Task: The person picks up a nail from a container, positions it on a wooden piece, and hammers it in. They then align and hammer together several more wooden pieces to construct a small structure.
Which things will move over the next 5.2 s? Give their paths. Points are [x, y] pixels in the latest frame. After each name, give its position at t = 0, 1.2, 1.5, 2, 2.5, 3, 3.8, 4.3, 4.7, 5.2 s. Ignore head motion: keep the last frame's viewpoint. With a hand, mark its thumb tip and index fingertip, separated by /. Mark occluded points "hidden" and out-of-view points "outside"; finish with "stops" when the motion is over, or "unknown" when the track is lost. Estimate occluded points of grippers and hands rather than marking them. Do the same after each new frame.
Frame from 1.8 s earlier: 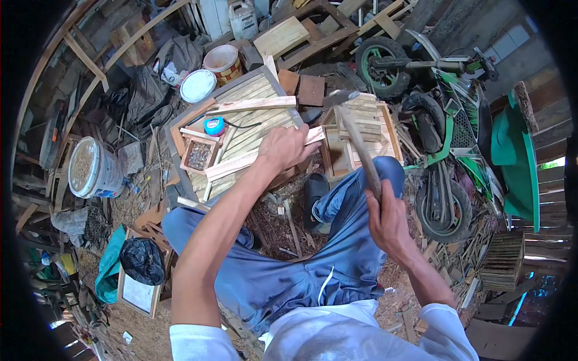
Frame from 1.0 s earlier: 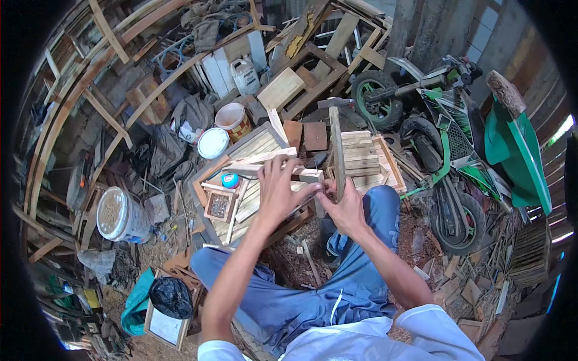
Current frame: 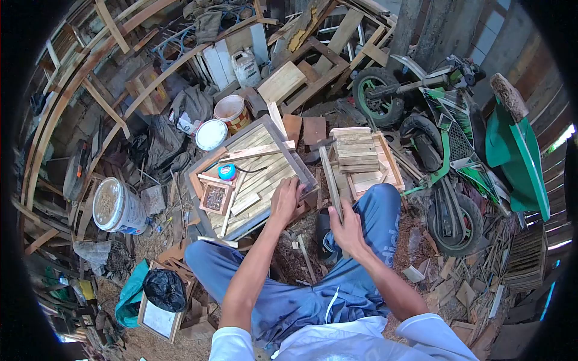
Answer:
wooden-handled hammer: [331, 185] [330, 192] [340, 174] [341, 153] [339, 151] [343, 182] [332, 184] [339, 176] [335, 183] [330, 180]
L-shaped joined wooden strips: [289, 159] [290, 155] [289, 154] [295, 155] [266, 179] [265, 184] [268, 193] [269, 194] [269, 196] [301, 197]
left hand: [303, 187]/[297, 182] [304, 182]/[298, 178] [300, 179]/[295, 173] [310, 195]/[304, 177] [305, 177]/[295, 167] [299, 176]/[296, 164] [311, 179]/[297, 170] [311, 181]/[298, 172] [312, 177]/[297, 172] [306, 177]/[303, 169]
right hand: [331, 208]/[336, 205] [332, 207]/[339, 205] [335, 192]/[342, 191] [317, 180]/[332, 168] [331, 169]/[337, 160] [341, 189]/[342, 185] [334, 191]/[343, 190] [338, 191]/[346, 191] [335, 191]/[342, 191] [311, 183]/[322, 178]

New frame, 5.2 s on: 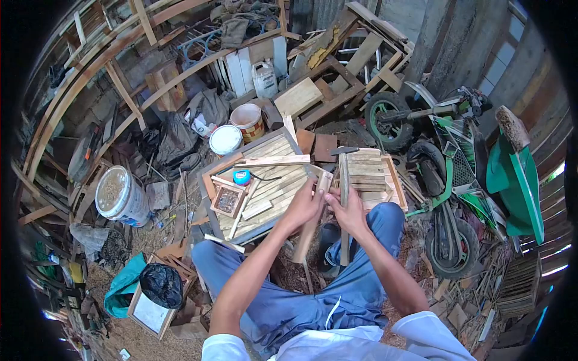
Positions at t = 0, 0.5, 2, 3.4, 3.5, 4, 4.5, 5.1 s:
wooden-handled hammer: [344, 194] [352, 176] [357, 184] [349, 176] [344, 182] [357, 178] [343, 182] [340, 184]
L-shaped joined wooden strips: [315, 208] [311, 176] [304, 191] [313, 176] [306, 178] [306, 177] [311, 183] [312, 190]
left hand: [323, 189]/[320, 182] [319, 184]/[317, 157] [311, 202]/[305, 182] [321, 200]/[317, 202] [320, 189]/[318, 186] [314, 192]/[305, 193] [317, 198]/[305, 194] [319, 204]/[309, 199]
right hand: [326, 195]/[336, 192] [330, 192]/[343, 176] [327, 196]/[344, 189] [325, 192]/[339, 180] [321, 196]/[334, 187] [331, 197]/[340, 169] [331, 199]/[339, 183] [334, 205]/[341, 190]

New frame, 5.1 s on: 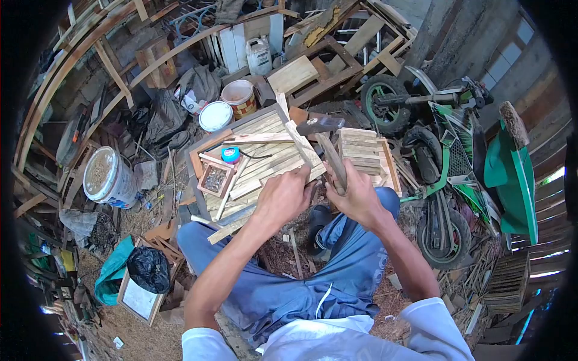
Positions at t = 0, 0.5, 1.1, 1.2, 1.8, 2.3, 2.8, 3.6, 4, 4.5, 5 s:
wooden-handled hammer: [336, 164] [347, 162] [355, 183] [350, 182] [344, 178] [348, 176] [345, 180] [347, 184] stops
L-shaped joined wooden strips: [305, 170] [279, 197] [275, 174] [275, 180] [274, 181] [275, 180] [275, 183] [276, 185] stops
left hand: [312, 185]/[302, 179] [323, 185]/[317, 165] [318, 171]/[314, 159] [322, 176]/[311, 167] [319, 178]/[303, 169] [318, 177]/[307, 167] [317, 176]/[306, 169] [319, 179]/[309, 169] [316, 181]/[307, 173] stops
right hand: [329, 187]/[337, 171] [337, 175]/[345, 166] [350, 186]/[354, 186] [348, 191]/[353, 192] [343, 192]/[351, 191] [346, 190]/[354, 191] [346, 192]/[354, 191] [346, 195]/[354, 195] stops

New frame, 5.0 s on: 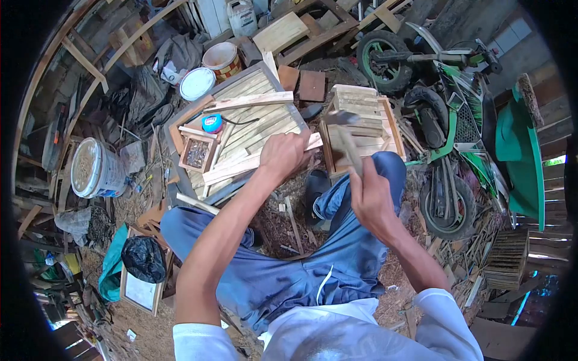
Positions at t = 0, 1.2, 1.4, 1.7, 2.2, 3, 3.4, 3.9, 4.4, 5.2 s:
wooden-handled hammer: [353, 155] [358, 152] [355, 144] [346, 131] [339, 123] [351, 126] [338, 140] [340, 131] [349, 128] [343, 136]
L-shaped joined wooden strips: [263, 160] [258, 149] [259, 145] stops
left hand: [310, 152]/[299, 141] [311, 136]/[291, 128] [313, 133]/[294, 122] [311, 131]/[294, 120] [313, 132]/[297, 121] [314, 133]/[299, 123] stops
right hand: [350, 171]/[358, 171] [357, 170]/[365, 169] [356, 162]/[364, 161] [348, 149]/[357, 152] [341, 143]/[352, 144] [346, 148]/[355, 147] [342, 153]/[351, 152] [341, 151]/[351, 151] [343, 149]/[351, 148] [346, 154]/[354, 152]

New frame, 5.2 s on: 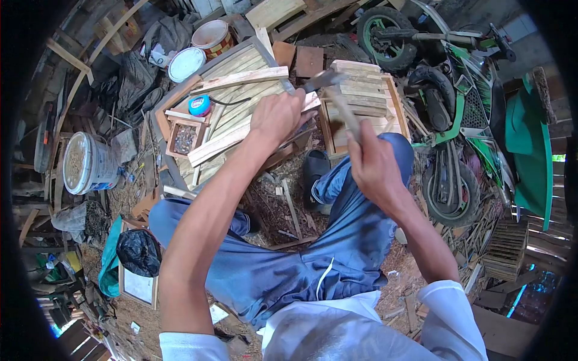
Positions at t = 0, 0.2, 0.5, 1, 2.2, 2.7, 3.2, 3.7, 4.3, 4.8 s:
wooden-handled hammer: [348, 117] [349, 113] [353, 113] [354, 113] [318, 121] [330, 133] [330, 138] [329, 135] [328, 110] [328, 107]
L-shaped joined wooden strips: [254, 128] [255, 128] [254, 128] [254, 128] [268, 88] [276, 91] [277, 79] [278, 75] [275, 70] [276, 69]
left hand: [313, 114]/[293, 104] [313, 114]/[293, 105] [313, 113]/[294, 103] [310, 116]/[293, 107] [303, 124]/[282, 116] [295, 118]/[289, 111] [289, 118]/[287, 108] [296, 110]/[291, 103] stops
right hand: [350, 138]/[360, 136] [349, 138]/[358, 133] [351, 137]/[363, 132] [351, 136]/[360, 134] [296, 130]/[307, 122] [320, 131]/[323, 137] [324, 132]/[328, 136] [323, 134]/[327, 140] [327, 119]/[337, 120] [327, 115]/[336, 116]

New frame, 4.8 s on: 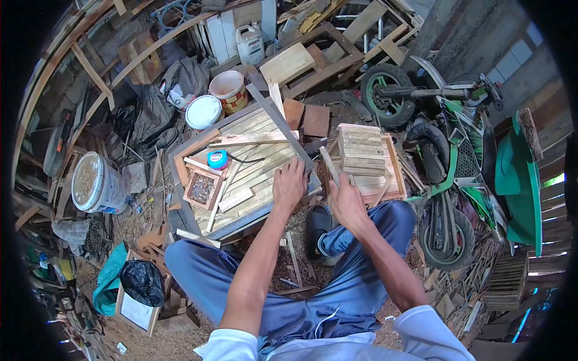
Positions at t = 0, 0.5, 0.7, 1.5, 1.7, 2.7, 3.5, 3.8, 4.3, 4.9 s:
wooden-handled hammer: [333, 174] [333, 174] [337, 174] [351, 169] [349, 170] [360, 194] [355, 197] [354, 195] [351, 194] [350, 199]
L-shaped joined wooden strips: [289, 134] [288, 134] [288, 135] [288, 161] [275, 170] [267, 186] [268, 193] stops
left hand: [305, 174]/[301, 165] [306, 174]/[300, 166] [306, 175]/[300, 166] [319, 212]/[315, 195] [318, 189]/[312, 163] [314, 179]/[301, 165] [313, 184]/[302, 169] stops
right hand: [332, 182]/[340, 182] [333, 183]/[340, 183] [336, 180]/[343, 181] [327, 182]/[341, 167] [325, 185]/[337, 167] [357, 215]/[357, 210] [359, 220]/[367, 217] [359, 218]/[367, 215] [356, 222]/[365, 220] [354, 222]/[363, 216]

